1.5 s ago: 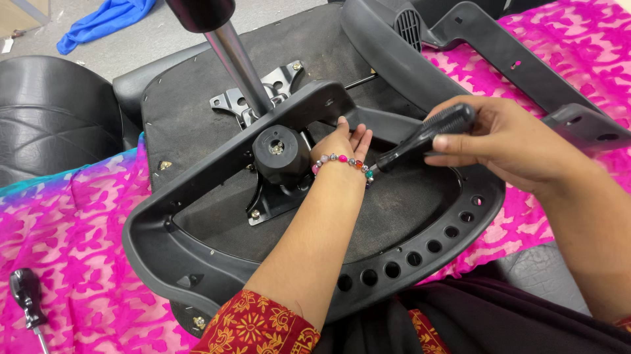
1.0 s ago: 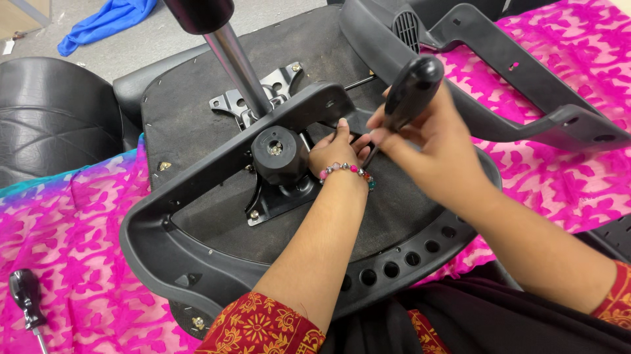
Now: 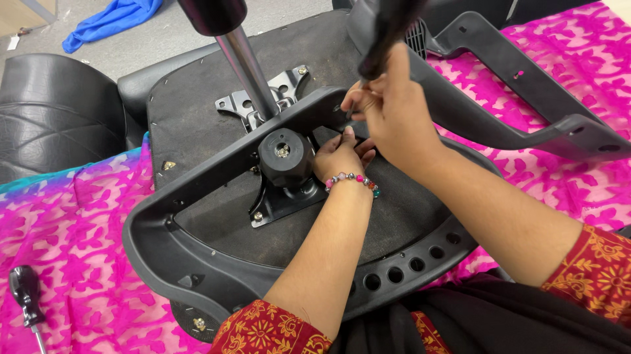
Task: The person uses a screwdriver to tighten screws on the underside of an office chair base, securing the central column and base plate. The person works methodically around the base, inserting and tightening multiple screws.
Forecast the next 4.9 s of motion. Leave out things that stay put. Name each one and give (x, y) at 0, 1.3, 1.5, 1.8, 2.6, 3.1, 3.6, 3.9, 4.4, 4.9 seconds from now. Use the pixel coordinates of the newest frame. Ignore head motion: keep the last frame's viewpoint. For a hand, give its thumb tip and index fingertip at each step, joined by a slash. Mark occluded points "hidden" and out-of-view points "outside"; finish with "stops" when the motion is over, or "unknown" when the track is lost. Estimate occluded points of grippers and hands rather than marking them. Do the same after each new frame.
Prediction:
large black-handled screwdriver: (375, 61) (338, 64) (339, 67) (339, 71) (337, 78) (342, 76) (331, 86) (330, 87) (352, 66) (343, 76)
right hand: (356, 90)/(375, 59) (341, 101)/(348, 71) (341, 103)/(348, 71) (344, 106)/(348, 71) (346, 108)/(337, 82) (346, 110)/(341, 96) (337, 116)/(331, 107) (345, 117)/(343, 118) (352, 105)/(350, 100) (350, 111)/(346, 98)

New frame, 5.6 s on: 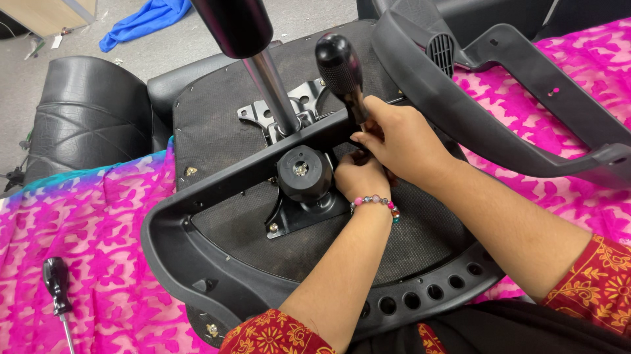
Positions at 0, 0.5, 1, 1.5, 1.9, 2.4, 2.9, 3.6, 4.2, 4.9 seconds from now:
large black-handled screwdriver: (353, 98) (358, 92) (359, 96) (368, 89) (351, 103) (369, 95) (368, 97) (356, 102) stops
left hand: (372, 145)/(372, 156) (382, 132)/(366, 141) (391, 132)/(369, 133) (381, 145)/(371, 151) (378, 154)/(365, 149) (389, 138)/(376, 144) (371, 133)/(375, 132) (371, 150)/(362, 147) (383, 136)/(368, 135) (378, 148)/(367, 151)
right hand: (355, 137)/(372, 123) (356, 132)/(365, 93) (355, 118)/(360, 99) (363, 114)/(361, 88) (357, 117)/(350, 111) (355, 115)/(383, 105) (355, 123)/(367, 105) (367, 121)/(362, 106) (341, 120)/(369, 108) (356, 113)/(364, 113)

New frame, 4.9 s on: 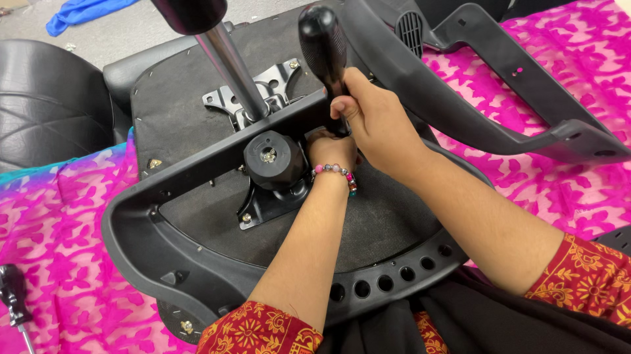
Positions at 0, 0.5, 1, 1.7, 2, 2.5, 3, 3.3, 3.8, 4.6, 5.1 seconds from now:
large black-handled screwdriver: (334, 82) (327, 104) (335, 76) (330, 88) (334, 78) (326, 86) (324, 97) (317, 93) (318, 91) (322, 106) (321, 94)
left hand: (356, 133)/(346, 136) (359, 121)/(352, 108) (357, 131)/(345, 134) (360, 125)/(347, 121) (365, 127)/(352, 119) (355, 133)/(341, 144) (357, 129)/(352, 122) (355, 125)/(350, 126) (356, 135)/(348, 146) (365, 124)/(354, 115) (354, 135)/(344, 140)
right hand: (334, 94)/(342, 95) (313, 117)/(338, 110) (326, 90)/(309, 74) (310, 107)/(337, 98) (313, 97)/(323, 78) (329, 107)/(325, 100) (307, 109)/(316, 93) (311, 109)/(301, 92) (322, 115)/(313, 104) (306, 126)/(316, 91) (324, 117)/(324, 101)

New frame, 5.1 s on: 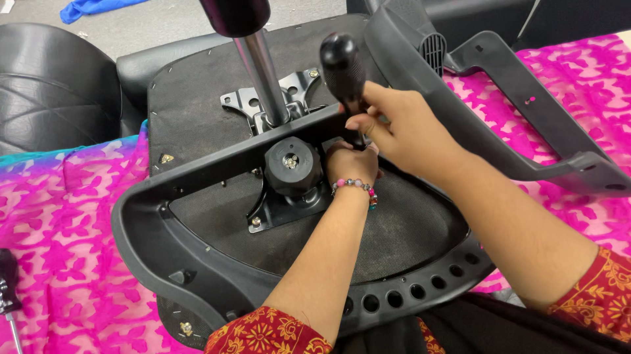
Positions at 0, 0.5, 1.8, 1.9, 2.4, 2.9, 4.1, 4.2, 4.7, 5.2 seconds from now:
large black-handled screwdriver: (352, 100) (335, 129) (334, 115) (335, 110) (356, 98) (355, 93) (347, 97) (343, 101) (348, 92) (347, 87)
left hand: (370, 145)/(358, 149) (363, 128)/(376, 124) (375, 136)/(366, 132) (375, 140)/(370, 136) (375, 140)/(365, 142) (373, 143)/(354, 150) (384, 143)/(360, 150) (385, 141)/(363, 151) (383, 140)/(360, 148) (380, 145)/(360, 152)
right hand: (352, 123)/(353, 107) (336, 141)/(350, 124) (337, 138)/(343, 114) (334, 134)/(345, 110) (343, 120)/(347, 104) (350, 118)/(344, 105) (346, 120)/(345, 102) (346, 127)/(343, 106) (353, 115)/(341, 109) (340, 113)/(347, 93)

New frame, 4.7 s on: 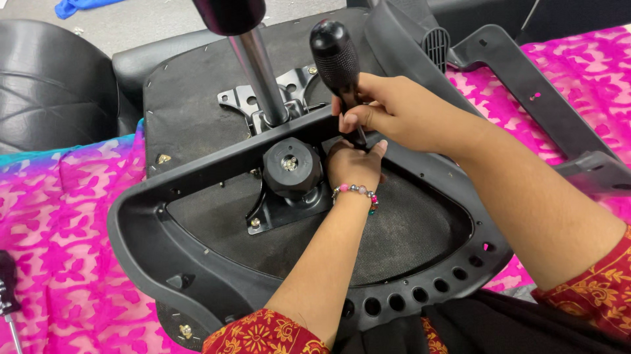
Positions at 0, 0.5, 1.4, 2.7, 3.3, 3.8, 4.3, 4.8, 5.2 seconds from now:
large black-handled screwdriver: (347, 93) (347, 88) (352, 95) (328, 116) (394, 113) (485, 121) (452, 143) (457, 150) (465, 146)
black plastic armrest frame with a row of holes: (232, 164) (232, 165) (232, 167) (234, 165) (235, 170) (229, 185) (189, 258) stops
left hand: (384, 141)/(359, 149) (379, 146)/(360, 152) (385, 149)/(373, 153) (369, 131)/(370, 133) (385, 141)/(360, 155) (373, 159)/(351, 152) (294, 164)/(290, 169) (286, 174)/(279, 174) (280, 170)/(280, 170)
right hand: (352, 117)/(340, 111) (339, 116)/(346, 94) (345, 124)/(344, 115) (327, 139)/(341, 125) (370, 131)/(377, 118) (440, 124)/(431, 109) (423, 143)/(406, 121) (421, 154)/(405, 137) (430, 149)/(411, 136)

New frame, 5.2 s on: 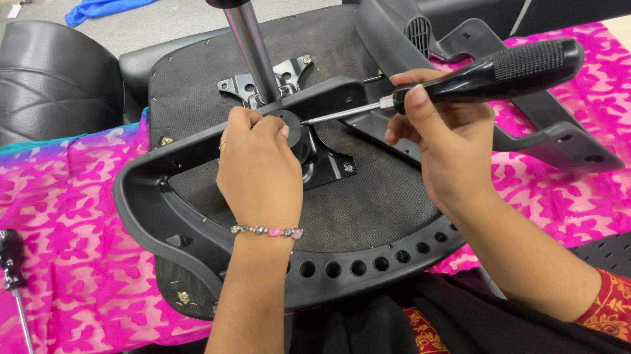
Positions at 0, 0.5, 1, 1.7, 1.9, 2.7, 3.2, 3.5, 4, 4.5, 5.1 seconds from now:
large black-handled screwdriver: (446, 89) (453, 89) (454, 88) (455, 88) (453, 90) (456, 88) (453, 92) (451, 89) (451, 102) (435, 125) (430, 126)
left hand: (281, 129)/(281, 130) (281, 128)/(278, 133) (284, 125)/(282, 127) (277, 120)/(271, 123) (279, 123)/(275, 131) (276, 123)/(272, 127) (274, 117)/(271, 120) (263, 106)/(260, 104) (266, 117)/(265, 112) (265, 114)/(260, 109) (262, 120)/(257, 121)
right hand: (413, 92)/(398, 87) (428, 88)/(409, 87) (427, 87)/(408, 88) (429, 89)/(414, 84) (427, 89)/(410, 85) (428, 90)/(413, 84) (430, 91)/(413, 89) (433, 87)/(413, 87) (422, 108)/(410, 102) (399, 133)/(394, 119) (395, 135)/(390, 123)

